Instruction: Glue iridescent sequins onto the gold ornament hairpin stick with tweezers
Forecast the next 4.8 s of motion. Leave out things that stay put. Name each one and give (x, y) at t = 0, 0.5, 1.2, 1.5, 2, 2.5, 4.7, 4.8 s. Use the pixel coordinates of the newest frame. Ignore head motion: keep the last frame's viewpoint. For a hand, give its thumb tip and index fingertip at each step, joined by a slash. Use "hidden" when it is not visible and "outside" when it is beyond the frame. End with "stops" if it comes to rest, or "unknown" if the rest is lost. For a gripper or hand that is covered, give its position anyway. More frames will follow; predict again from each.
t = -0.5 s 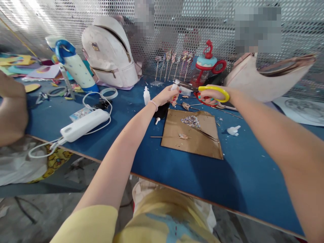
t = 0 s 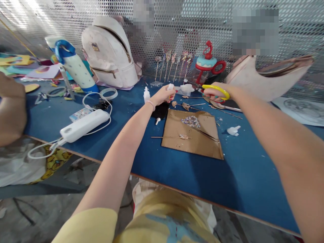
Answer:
red and yellow handled scissors: (207, 89) (197, 92) (197, 93) (197, 94) (200, 92) (204, 89) (123, 110) (87, 115)
small white glue bottle: (170, 89) (169, 88) (168, 88) (168, 88) (169, 87) (177, 95) (181, 103) (181, 103)
left hand: (177, 92)/(173, 92) (176, 91)/(173, 91) (176, 91)/(173, 91) (175, 90)/(172, 91) (179, 88)/(174, 90) (183, 100)/(186, 95) (126, 124)/(125, 101) (92, 123)/(87, 106)
right hand: (202, 95)/(209, 95) (194, 92)/(202, 89) unknown

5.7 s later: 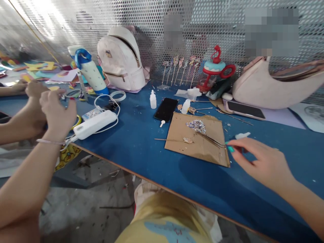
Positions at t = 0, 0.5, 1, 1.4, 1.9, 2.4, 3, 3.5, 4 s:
small white glue bottle: (186, 107) (186, 107) (189, 102) (199, 140) (197, 154) (197, 157) (195, 160) stops
white pointed nozzle cap: (242, 136) (242, 136) (246, 136) (238, 140) (214, 143) (212, 147) (213, 158) (212, 162) (209, 160)
left hand: (76, 101)/(72, 94) (183, 115)/(181, 101) (191, 105)/(188, 103) (205, 148)/(201, 147) (207, 164)/(201, 160) (207, 171)/(200, 164) (205, 170)/(198, 165) (204, 173)/(200, 163) (202, 170)/(200, 160)
right hand: (234, 151)/(226, 147) (246, 139)/(256, 130) (245, 137)/(244, 136) (243, 133)/(232, 132) (215, 134)/(209, 133) (210, 149)/(208, 141) (210, 162)/(203, 158) (208, 172)/(210, 163) (210, 166)/(213, 155)

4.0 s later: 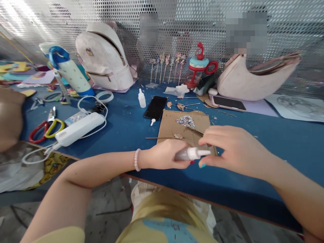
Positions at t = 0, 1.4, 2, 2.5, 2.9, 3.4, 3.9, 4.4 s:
small white glue bottle: (183, 155) (183, 159) (182, 160) (181, 158) (181, 153) (196, 134) (191, 144) (187, 146)
white pointed nozzle cap: (197, 153) (196, 158) (193, 159) (191, 158) (190, 151) (209, 121) (191, 145) (186, 144)
left hand: (191, 163)/(189, 155) (190, 170)/(195, 138) (187, 170)/(193, 145) (186, 169)/(191, 146) (186, 162)/(187, 141) (190, 153)/(186, 130) (183, 140)/(189, 138) (186, 155)/(190, 152)
right hand: (197, 159)/(200, 148) (198, 160)/(199, 160) (190, 158)/(200, 161) (187, 157)/(196, 161) (184, 151)/(194, 155) (201, 129)/(193, 127) (188, 152)/(185, 146) (181, 156)/(178, 144)

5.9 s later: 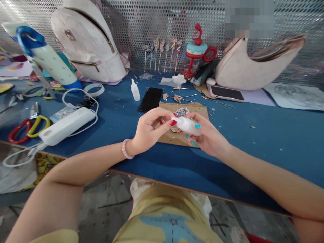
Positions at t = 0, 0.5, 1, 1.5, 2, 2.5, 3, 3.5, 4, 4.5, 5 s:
small white glue bottle: (188, 126) (200, 116) (199, 119) (196, 118) (191, 117) stops
white pointed nozzle cap: (177, 122) (190, 119) (187, 125) (184, 125) (181, 126) (182, 125) (181, 126) stops
left hand: (175, 122)/(176, 119) (170, 125)/(171, 125) (167, 126)/(165, 128) (175, 119)/(180, 118) (186, 122)/(187, 122) (188, 120)/(187, 122) (188, 121)/(185, 123) stops
right hand: (192, 125)/(187, 121) (199, 110)/(200, 111) (195, 118)/(197, 119) (193, 117)/(196, 116) (188, 115)/(191, 111) stops

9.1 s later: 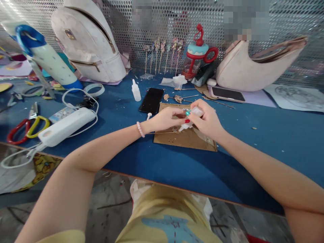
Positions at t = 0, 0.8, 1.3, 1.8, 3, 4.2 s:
small white glue bottle: (193, 116) (192, 117) (192, 116) (192, 116) (205, 107) (227, 98)
white pointed nozzle cap: (183, 126) (182, 127) (182, 127) (183, 126) (192, 116) (234, 93)
left hand: (190, 121)/(189, 123) (189, 122)/(187, 123) (190, 122)/(187, 123) (190, 120)/(189, 122) (176, 107)/(185, 107) (169, 103)/(176, 102)
right hand: (190, 116)/(192, 113) (188, 116)/(192, 114) (189, 116)/(191, 113) (189, 115)/(192, 113) (201, 103)/(204, 102) (221, 103)/(225, 97)

